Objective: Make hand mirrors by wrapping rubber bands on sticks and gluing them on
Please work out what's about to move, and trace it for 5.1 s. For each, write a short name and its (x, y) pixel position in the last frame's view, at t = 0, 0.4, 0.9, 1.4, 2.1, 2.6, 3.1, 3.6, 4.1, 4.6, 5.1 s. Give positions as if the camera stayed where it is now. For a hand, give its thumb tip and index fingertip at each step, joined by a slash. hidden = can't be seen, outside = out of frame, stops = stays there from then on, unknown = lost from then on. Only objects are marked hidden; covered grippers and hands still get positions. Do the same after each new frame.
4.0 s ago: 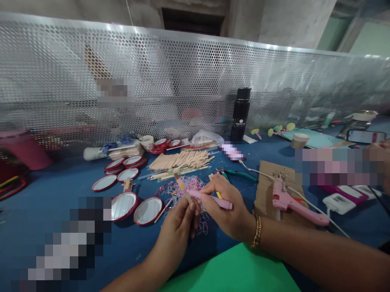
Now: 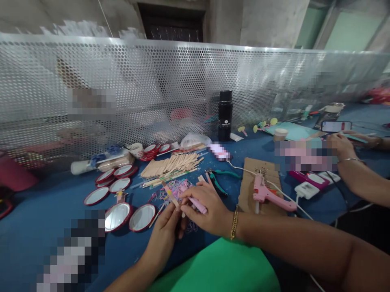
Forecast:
right hand: (183, 209)/(180, 200) (187, 208)/(181, 199) (186, 212)/(180, 200) (186, 221)/(177, 201) (184, 218)/(179, 199) (184, 221)/(180, 198) (185, 221)/(179, 200) (183, 224)/(179, 201) (190, 206)/(183, 197) (193, 201)/(189, 201) (192, 201)/(189, 204)

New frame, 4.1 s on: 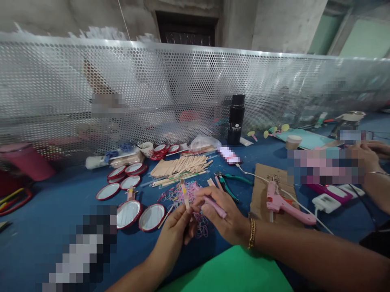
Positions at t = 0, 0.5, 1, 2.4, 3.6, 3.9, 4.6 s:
pink marker pen: (214, 207) (208, 203) (208, 205) (207, 206) (207, 199) (207, 207) (210, 203)
right hand: (203, 208)/(196, 198) (205, 202)/(200, 202) (204, 203)/(201, 205) (204, 203)/(200, 206) (203, 199)/(202, 201) (201, 207)/(198, 205) (205, 202)/(205, 205)

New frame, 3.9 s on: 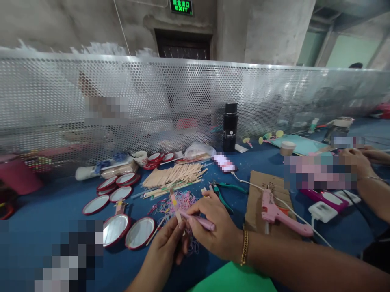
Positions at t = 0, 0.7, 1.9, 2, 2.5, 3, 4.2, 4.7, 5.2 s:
right hand: (192, 221)/(189, 219) (196, 215)/(196, 218) (194, 214)/(192, 221) (195, 213)/(195, 219) (196, 211)/(195, 216) (194, 214)/(194, 218) (195, 215)/(195, 219) (197, 213)/(198, 217) (195, 215)/(195, 219)

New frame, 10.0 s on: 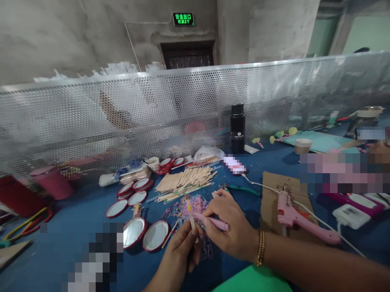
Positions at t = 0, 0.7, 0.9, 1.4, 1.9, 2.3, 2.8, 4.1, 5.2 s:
wooden craft stick with yellow band: (191, 214) (192, 215) (192, 216) (195, 215) (195, 217) (195, 220) (196, 221) (195, 218) (192, 216)

